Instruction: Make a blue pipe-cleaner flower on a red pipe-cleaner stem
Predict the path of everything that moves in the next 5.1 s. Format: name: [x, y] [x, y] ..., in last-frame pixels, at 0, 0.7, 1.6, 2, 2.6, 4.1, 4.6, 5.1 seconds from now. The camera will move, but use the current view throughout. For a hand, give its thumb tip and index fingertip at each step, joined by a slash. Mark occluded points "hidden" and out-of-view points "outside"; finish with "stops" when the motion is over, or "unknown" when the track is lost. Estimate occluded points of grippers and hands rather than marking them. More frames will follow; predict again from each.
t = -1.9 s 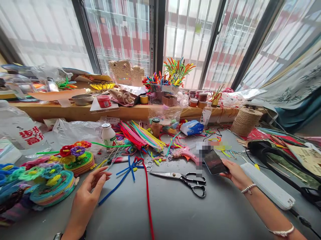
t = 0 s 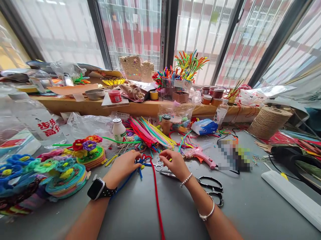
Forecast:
blue pipe-cleaner flower frame: [139, 163] [143, 151] [158, 154] [154, 153] [152, 152] [157, 154] [157, 152] [161, 154]
left hand: [140, 165]/[142, 161] [142, 152]/[141, 153] [159, 157]/[157, 155] [156, 153]/[154, 152] [153, 151]/[151, 151] [156, 155]/[156, 154] [156, 154]/[155, 151] [154, 153]/[154, 149]
right hand: [160, 158]/[159, 159] [151, 166]/[150, 156] [167, 148]/[168, 149] [162, 157]/[162, 151] [166, 151]/[166, 154] [168, 152]/[168, 143] [162, 154]/[161, 153] [162, 154]/[165, 156]

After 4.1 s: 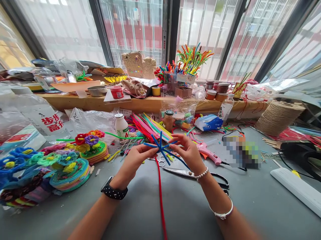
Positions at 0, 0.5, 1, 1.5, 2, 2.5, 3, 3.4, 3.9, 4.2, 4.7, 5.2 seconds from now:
left hand: [159, 150]/[159, 149] [159, 148]/[158, 145] [157, 147]/[157, 143] [158, 148]/[159, 145] [156, 147]/[158, 142] [156, 147]/[156, 149] [157, 147]/[157, 145] [158, 149]/[159, 150] [164, 154]/[164, 155] [164, 153]/[162, 155] [159, 150]/[161, 151] [160, 151]/[163, 152]
right hand: [172, 146]/[171, 137] [165, 148]/[165, 147] [165, 149]/[168, 151] [167, 147]/[168, 150] [165, 149]/[165, 151] [163, 149]/[164, 151] [162, 151]/[162, 153] [164, 150]/[164, 151] [167, 146]/[164, 149] [170, 145]/[168, 147] [172, 146]/[168, 147] [167, 149]/[170, 149]

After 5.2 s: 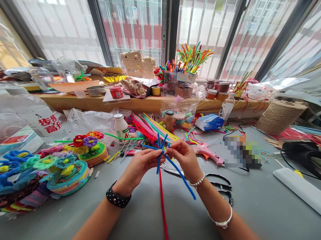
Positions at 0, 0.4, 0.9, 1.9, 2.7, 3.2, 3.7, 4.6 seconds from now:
left hand: [161, 152]/[164, 153] [162, 151]/[163, 154] [162, 150]/[164, 154] [165, 153]/[166, 157] [163, 158]/[166, 161] [163, 158]/[165, 160] [162, 154]/[164, 158] [160, 154]/[161, 157]
right hand: [168, 150]/[171, 150] [170, 151]/[167, 148] [169, 154]/[161, 153] [166, 153]/[169, 157] [168, 155]/[166, 160] [166, 155]/[166, 157] [166, 151]/[164, 155] [166, 153]/[163, 151]

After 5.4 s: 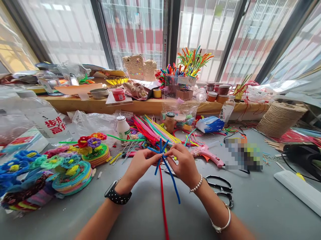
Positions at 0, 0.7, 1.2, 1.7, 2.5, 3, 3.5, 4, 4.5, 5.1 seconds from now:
right hand: [169, 156]/[165, 156] [166, 154]/[167, 159] [168, 156]/[164, 155] [166, 159]/[170, 162] [167, 158]/[164, 157] [165, 156]/[167, 160] [168, 153]/[170, 160] [168, 152]/[166, 162] [168, 153]/[167, 159] [168, 155]/[165, 159]

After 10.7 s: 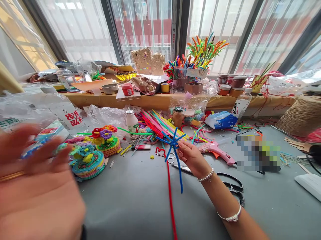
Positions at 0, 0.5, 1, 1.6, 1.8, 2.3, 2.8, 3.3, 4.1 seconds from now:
right hand: [179, 144]/[179, 147] [178, 143]/[179, 148] [182, 142]/[178, 143] [180, 144]/[178, 141] [179, 145]/[178, 138] [180, 147]/[172, 145] [180, 149]/[171, 146] [178, 145]/[178, 149] [180, 147]/[175, 144]

